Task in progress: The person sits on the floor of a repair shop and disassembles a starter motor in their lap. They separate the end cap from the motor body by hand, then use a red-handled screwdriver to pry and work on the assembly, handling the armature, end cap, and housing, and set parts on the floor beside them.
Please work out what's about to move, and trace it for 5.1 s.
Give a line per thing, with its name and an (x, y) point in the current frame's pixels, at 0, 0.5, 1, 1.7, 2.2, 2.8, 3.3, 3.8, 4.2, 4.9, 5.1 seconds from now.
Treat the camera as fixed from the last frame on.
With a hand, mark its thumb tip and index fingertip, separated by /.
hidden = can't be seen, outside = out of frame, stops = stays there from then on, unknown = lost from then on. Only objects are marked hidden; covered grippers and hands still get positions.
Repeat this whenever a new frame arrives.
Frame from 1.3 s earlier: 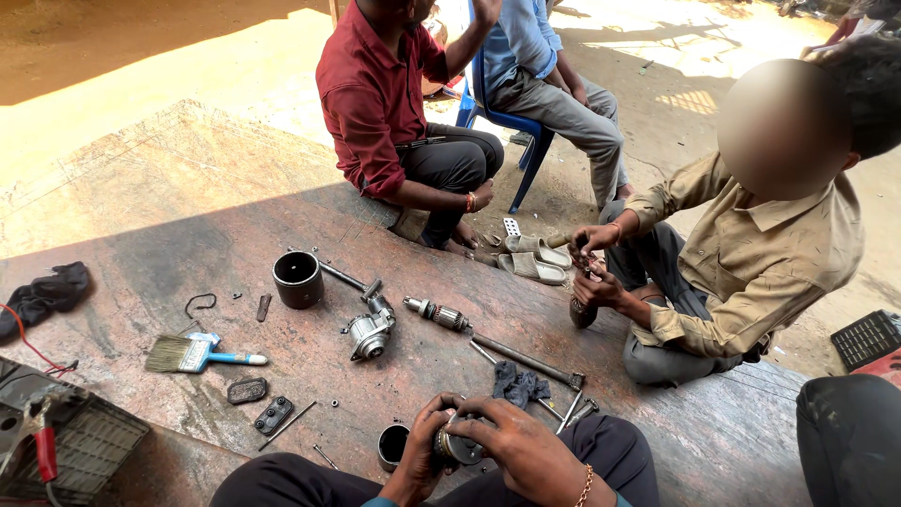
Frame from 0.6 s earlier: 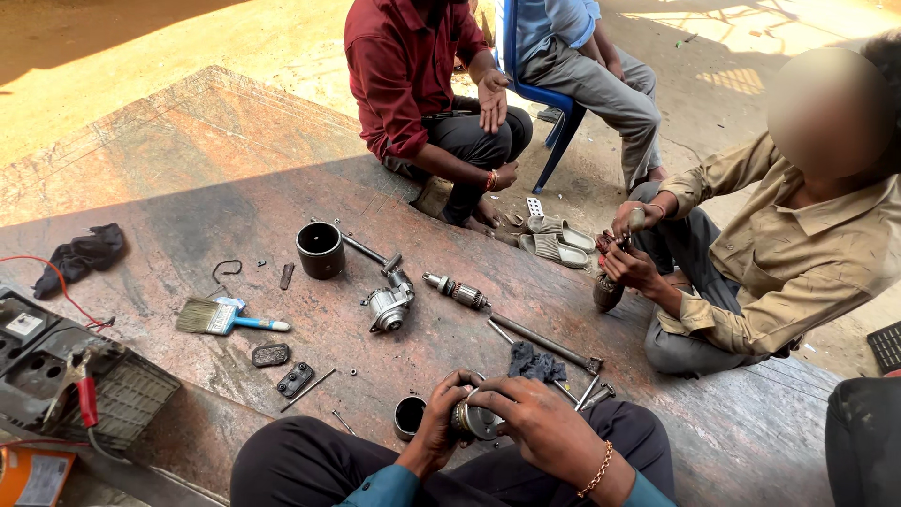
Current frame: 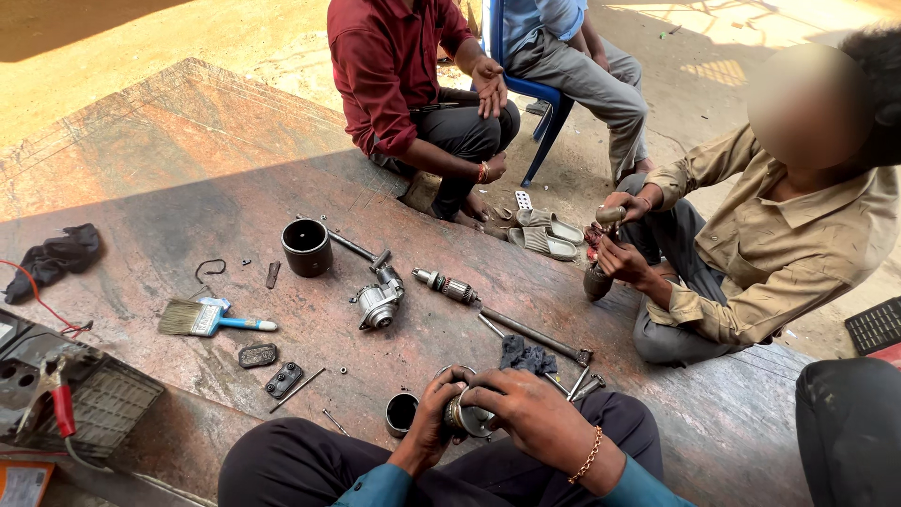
starter motor armature with round silver end cap: (470, 413) (472, 413) (466, 411) (472, 415) (469, 409) (464, 408) (472, 409) (465, 399) (448, 393) (438, 402) (437, 404)
left hand: (459, 383)/(470, 382) (461, 382)/(473, 382) (454, 383)/(468, 384) (461, 383)/(475, 383) (458, 380)/(472, 381) (452, 379)/(466, 381) (459, 381)/(472, 381) (444, 372)/(472, 373) (419, 373)/(455, 367) (413, 378)/(444, 373) (410, 382)/(441, 376)
right hand: (493, 431)/(467, 402) (492, 422)/(474, 408) (495, 421)/(473, 410) (514, 391)/(513, 378) (491, 424)/(468, 405) (494, 421)/(468, 405) (511, 406)/(506, 383) (481, 415)/(475, 388) (646, 319)/(717, 259) (816, 432)/(833, 397) (728, 432)/(758, 407)

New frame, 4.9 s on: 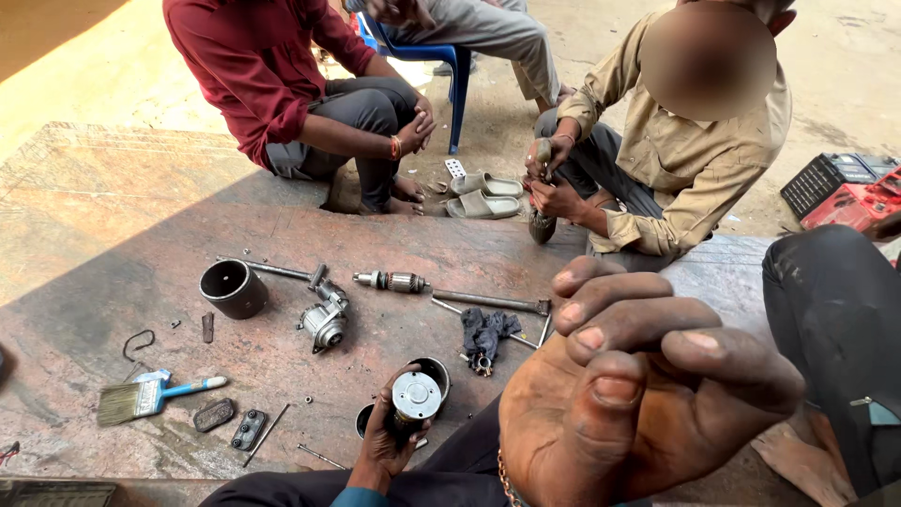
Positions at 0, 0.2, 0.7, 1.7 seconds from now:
left hand: (380, 384)/(414, 368) (378, 389)/(413, 371) (386, 394)/(420, 374) (367, 375)/(410, 349)
right hand: (659, 362)/(685, 312) (595, 380)/(633, 338) (427, 425)/(409, 395) (406, 428)/(417, 338)

